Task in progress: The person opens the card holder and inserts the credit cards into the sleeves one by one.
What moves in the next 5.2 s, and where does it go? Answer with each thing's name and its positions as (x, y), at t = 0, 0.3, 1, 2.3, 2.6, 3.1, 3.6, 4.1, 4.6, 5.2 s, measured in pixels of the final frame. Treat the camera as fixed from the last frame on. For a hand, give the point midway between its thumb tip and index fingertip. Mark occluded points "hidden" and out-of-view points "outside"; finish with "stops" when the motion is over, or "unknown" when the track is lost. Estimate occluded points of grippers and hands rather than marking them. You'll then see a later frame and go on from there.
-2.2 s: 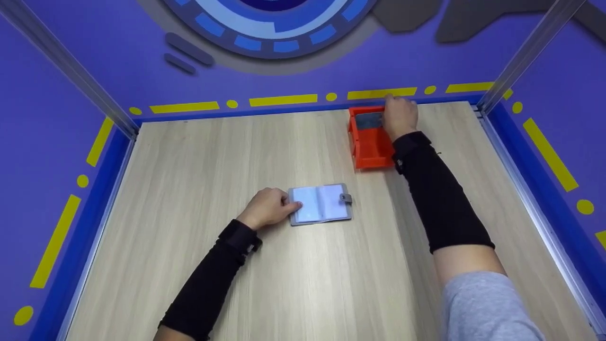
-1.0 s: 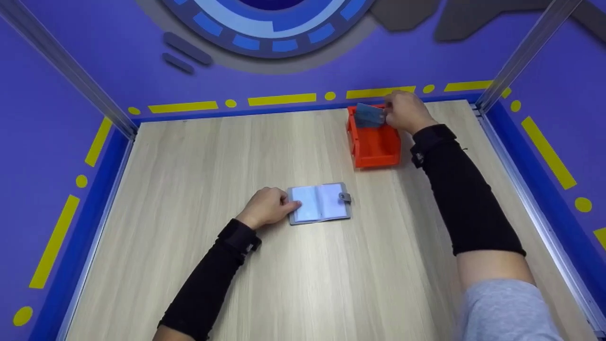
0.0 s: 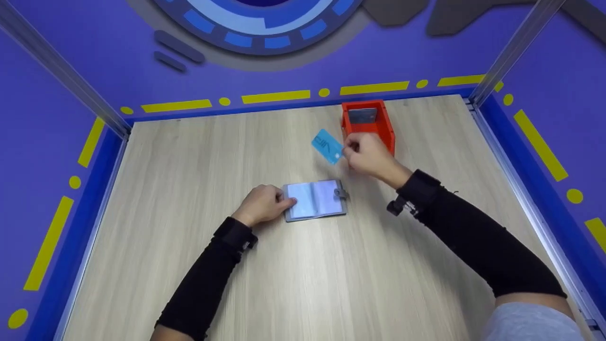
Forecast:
teal credit card: (328, 146) (326, 177) (324, 190) (314, 194) (311, 195) (306, 197) (302, 197) stops
right hand: (349, 156) (347, 181) (346, 192) (332, 206) (329, 208) (323, 210) (320, 209) (318, 206) (325, 181) (336, 187)

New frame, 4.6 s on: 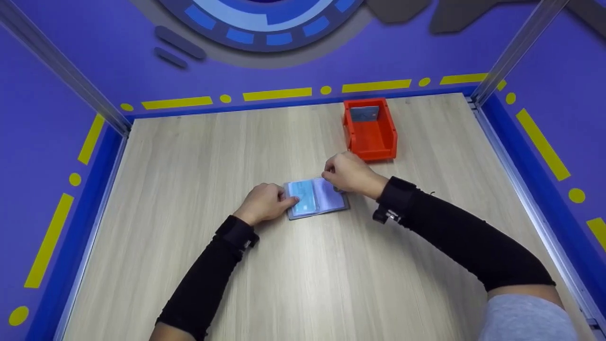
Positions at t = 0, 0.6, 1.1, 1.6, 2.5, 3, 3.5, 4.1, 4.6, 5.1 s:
right hand: (327, 179) (337, 185) (338, 185) (339, 185) (333, 183) (329, 181) (320, 179) (306, 182) (303, 185) (309, 170)

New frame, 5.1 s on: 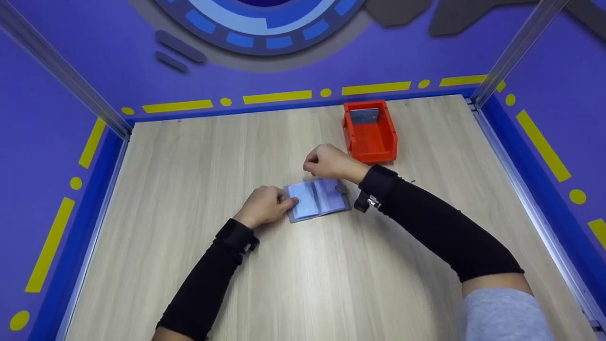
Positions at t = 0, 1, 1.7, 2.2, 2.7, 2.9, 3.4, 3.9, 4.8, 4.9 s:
teal credit card: (364, 117) (364, 117) (364, 117) (363, 116) (363, 115) (363, 113) (364, 111) (365, 108) (332, 143) (328, 154)
right hand: (310, 173) (353, 132) (382, 112) (378, 110) (381, 107) (380, 107) (382, 106) (386, 108) (349, 154) (348, 164)

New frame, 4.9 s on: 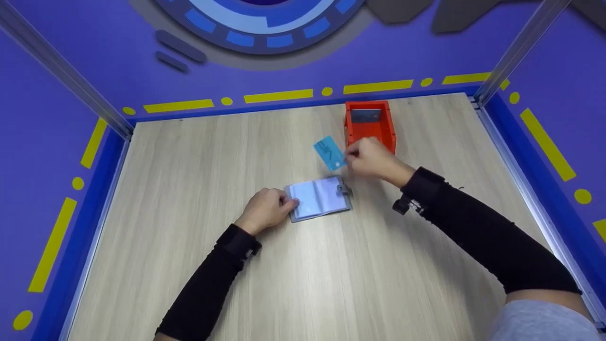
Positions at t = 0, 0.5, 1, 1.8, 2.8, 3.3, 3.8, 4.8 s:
teal credit card: (329, 153) (329, 183) (328, 189) (328, 189) (328, 189) (328, 190) (327, 191) (320, 194)
right hand: (349, 164) (348, 190) (348, 195) (348, 196) (347, 197) (347, 198) (346, 199) (337, 205)

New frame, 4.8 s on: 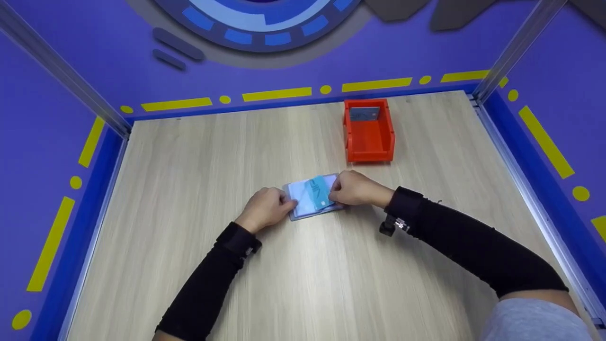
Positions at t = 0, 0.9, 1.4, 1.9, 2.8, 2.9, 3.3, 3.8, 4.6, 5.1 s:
grey card holder with clear sleeves: (315, 197) (315, 196) (316, 196) (317, 196) (316, 196) (317, 196) (317, 195) (317, 195) (329, 192) (322, 194)
teal credit card: (319, 192) (313, 192) stops
right hand: (336, 203) (332, 204) (327, 206) (324, 206) (329, 190) (333, 186) (343, 196) (351, 191) (363, 178) (340, 181)

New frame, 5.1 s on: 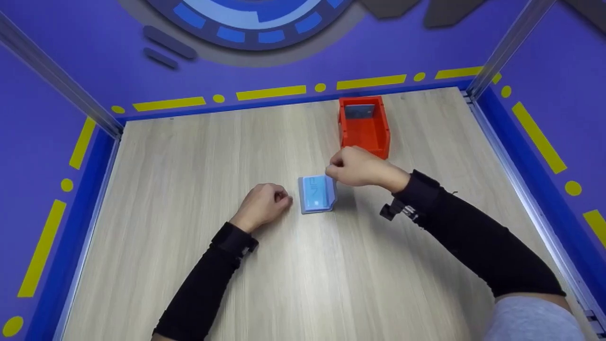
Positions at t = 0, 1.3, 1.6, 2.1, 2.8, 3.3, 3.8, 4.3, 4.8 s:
grey card holder with clear sleeves: (318, 193) (312, 192) (311, 193) (311, 193) (310, 189) (309, 189) (310, 185) (318, 155) (306, 180)
right hand: (336, 180) (306, 198) (306, 201) (306, 203) (321, 187) (317, 187) (320, 180) (323, 160) (309, 189)

